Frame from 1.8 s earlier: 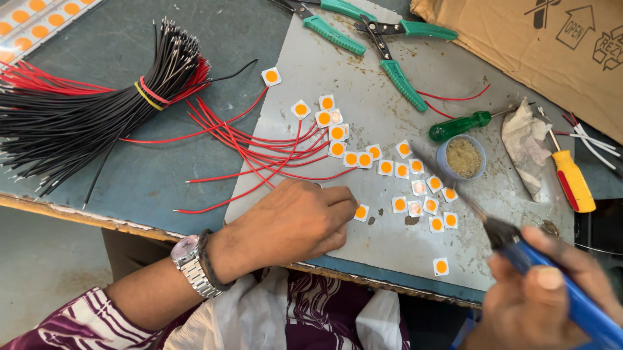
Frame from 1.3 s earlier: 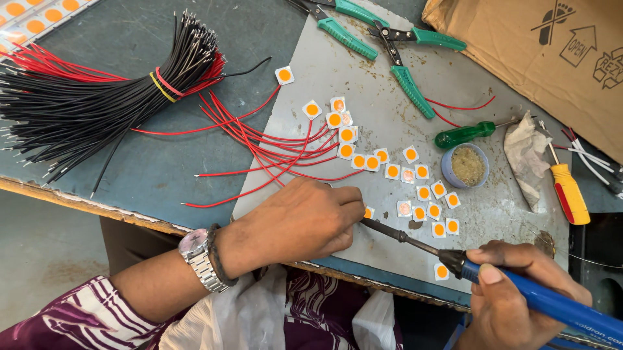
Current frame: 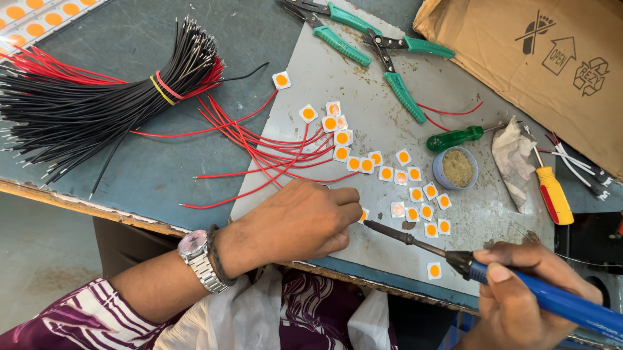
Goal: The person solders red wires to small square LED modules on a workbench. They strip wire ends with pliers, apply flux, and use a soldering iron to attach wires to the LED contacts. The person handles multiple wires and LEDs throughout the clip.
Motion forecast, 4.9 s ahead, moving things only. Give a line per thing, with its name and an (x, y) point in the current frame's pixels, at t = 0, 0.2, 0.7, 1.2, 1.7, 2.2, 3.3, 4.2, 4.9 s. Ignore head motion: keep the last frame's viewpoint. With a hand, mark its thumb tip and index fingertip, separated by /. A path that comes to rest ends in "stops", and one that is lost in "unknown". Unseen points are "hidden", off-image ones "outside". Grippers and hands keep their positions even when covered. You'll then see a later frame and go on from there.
blue soldering iron: (475, 269) (470, 271) (491, 263) (464, 238) (434, 239) (429, 242) (446, 255) (506, 273) (511, 276)
bunch of LED modules with red leads: (294, 151) (294, 151) (294, 151) (294, 151) (294, 151) (299, 155) (357, 44) (353, 66) (353, 66)
square LED module with orange center: (363, 216) (367, 213) (379, 206) (366, 196) hidden hidden hidden hidden hidden
single red wire: (452, 113) (452, 113) (452, 113) (452, 113) (452, 113) (452, 113) (452, 113) (452, 113) (491, 120)
left hand: (342, 231)/(339, 221) (345, 230)/(340, 219) (358, 223)/(353, 212) (340, 219)/(338, 211) (297, 135)/(242, 73) (307, 208)/(274, 149) (316, 54)/(283, 59) (422, 117)/(420, 103) (417, 124)/(414, 115)
right hand: (502, 272)/(498, 257) (502, 275)/(490, 262) (522, 264)/(512, 255) (486, 243)/(474, 248) (454, 247)/(446, 242) (445, 251)/(440, 243) (466, 270)/(464, 256) (518, 303)/(514, 284) (528, 305)/(519, 286)

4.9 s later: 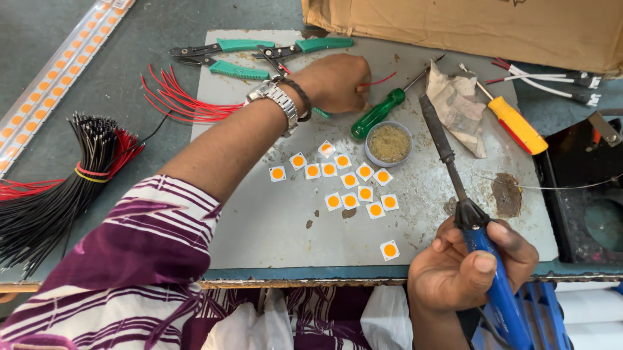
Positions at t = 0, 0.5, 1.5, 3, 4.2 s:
blue soldering iron: (473, 227) (471, 223) (411, 175) (334, 195) (423, 252)
single red wire: (372, 84) (359, 49) (161, 167) (195, 217) (211, 211)
left hand: (360, 104)/(355, 96) (351, 38)/(358, 56) (176, 177)/(162, 170) (288, 242)/(285, 227) (295, 239)/(292, 223)
right hand: (490, 254)/(491, 234) (488, 253)/(492, 231) (393, 204)/(400, 179) (322, 232)/(322, 206) (437, 236)/(437, 238)

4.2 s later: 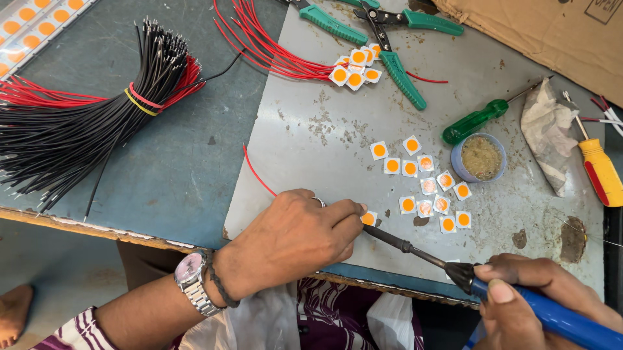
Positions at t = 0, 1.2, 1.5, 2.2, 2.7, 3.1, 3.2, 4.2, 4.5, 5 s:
blue soldering iron: (475, 284) (479, 273) (477, 272) (498, 273) (510, 253) (517, 249) (509, 255) outside hidden hidden
banded bundle of black and red wires: (107, 121) (107, 121) (107, 121) (107, 121) (107, 121) (107, 121) (107, 121) (207, 257) (229, 286) (286, 308)
square LED module with orange center: (368, 219) (368, 219) (368, 219) (368, 219) (377, 205) hidden hidden hidden hidden hidden
single red wire: (268, 188) (269, 186) (268, 186) (269, 185) (270, 174) (311, 71) (330, 23) (330, 23) (330, 23) hidden
left hand: (345, 238)/(347, 221) (348, 237)/(346, 222) (349, 237)/(345, 223) (350, 237)/(345, 223) (346, 222)/(356, 206) (351, 72)/(360, 55) (241, 110)/(246, 108) (207, 183)/(191, 166) (231, 308)/(236, 274) (329, 322)/(314, 270)
right hand: (500, 274)/(493, 274) (505, 267)/(501, 256) (502, 264)/(496, 252) (537, 270)/(526, 273) (525, 287)/(520, 266) (530, 275)/(525, 259) (528, 284)/(517, 264) outside unknown

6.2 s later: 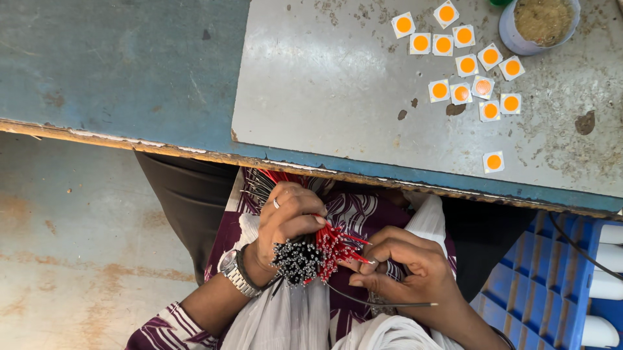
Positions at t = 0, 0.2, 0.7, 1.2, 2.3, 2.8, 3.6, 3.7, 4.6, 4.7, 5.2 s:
banded bundle of black and red wires: (297, 238) (302, 242) (312, 229) (314, 225) (318, 220) (296, 211) (316, 208) (314, 207) (285, 207) (276, 212) (281, 197)
small bunch of red wires: hidden hidden hidden hidden hidden hidden hidden hidden (344, 214) (349, 236) (376, 197)
left hand: (327, 232)/(320, 219) (328, 236)/(321, 220) (332, 232)/(330, 216) (334, 227)/(330, 211) (347, 250)/(332, 208) (335, 239)/(332, 215) (329, 214)/(329, 198) (328, 212)/(328, 197) (315, 210)/(313, 192) (315, 219)/(302, 197) (328, 200)/(317, 184)
right hand: (354, 281)/(369, 269) (357, 280)/(367, 268) (357, 280)/(370, 272) (360, 278)/(367, 266) (357, 272)/(358, 260) (388, 256)/(387, 253) (343, 226)/(339, 194) (336, 223)/(334, 196) (337, 223)/(332, 212) (334, 244)/(331, 226) (362, 211)/(349, 197)

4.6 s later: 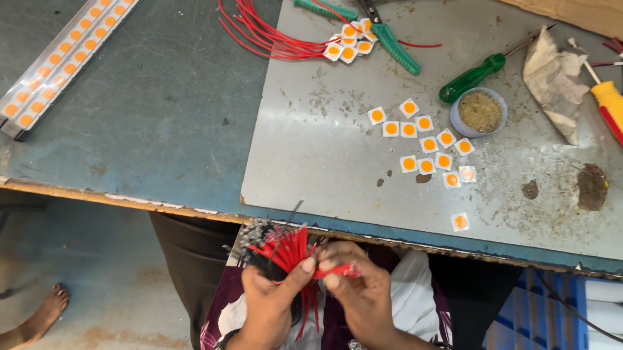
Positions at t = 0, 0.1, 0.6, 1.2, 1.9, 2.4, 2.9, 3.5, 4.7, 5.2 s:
banded bundle of black and red wires: (280, 264) (272, 270) (277, 256) (223, 245) (125, 109) stops
small bunch of red wires: (336, 271) (339, 293) (363, 255) (475, 249) (374, 214) (356, 220) (353, 223) (354, 234) (318, 231) (309, 231)
green-handled wire stripper pliers: (378, 17) (378, 17) (378, 17) (378, 17) (378, 17) (378, 17) (378, 17) (378, 17) (378, 17) outside
left hand: (308, 267)/(307, 250) (309, 276)/(297, 255) (320, 258)/(310, 243) (245, 209)/(239, 196) (361, 235)/(364, 225) (344, 237)/(353, 226) (347, 238)/(352, 245) (354, 246)/(355, 255) (317, 234)/(325, 241) (311, 234)/(312, 246)
right hand: (329, 280)/(324, 269) (325, 301)/(323, 283) (350, 268)/(339, 255) (567, 228)/(546, 228) (388, 214)/(363, 214) (356, 227)/(375, 177) (356, 226)/(353, 200) (362, 223)/(349, 196) (400, 69)/outside (441, 41)/outside

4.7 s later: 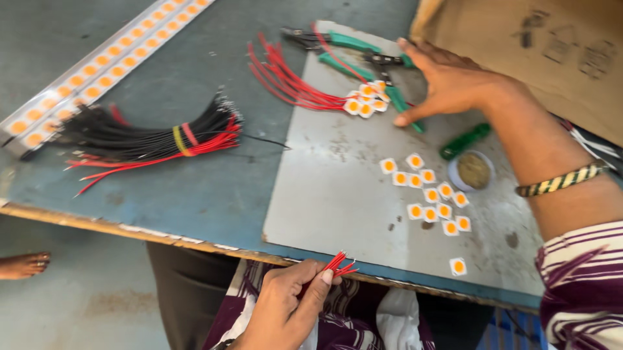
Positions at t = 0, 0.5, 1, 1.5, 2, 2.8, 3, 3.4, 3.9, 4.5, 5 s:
small bunch of red wires: (329, 271) (322, 272) (323, 278) (321, 311) (315, 306) (317, 301) (316, 297) (325, 291) (331, 299) (330, 287) (327, 285)
green-handled wire stripper pliers: (393, 74) (419, 66) (563, 259) (374, 326) (366, 329) (363, 321) (367, 318) (370, 320) (369, 314) stops
left hand: (329, 275)/(334, 281) (326, 275)/(324, 286) (340, 281)/(338, 279) (348, 321)/(350, 310) (342, 313)/(345, 309) (341, 306)/(344, 309) (344, 301)/(347, 302) (342, 293)/(345, 284) (346, 299)/(347, 290) (344, 288)/(343, 281) (342, 286)/(345, 278)
right hand: (402, 125)/(403, 39) (437, 106)/(432, 41) (546, 241)/(514, 215) outside/(357, 307) outside/(346, 308) outside/(348, 309) outside/(350, 306) outside/(348, 306) outside/(354, 291) outside/(348, 294) outside/(347, 293)

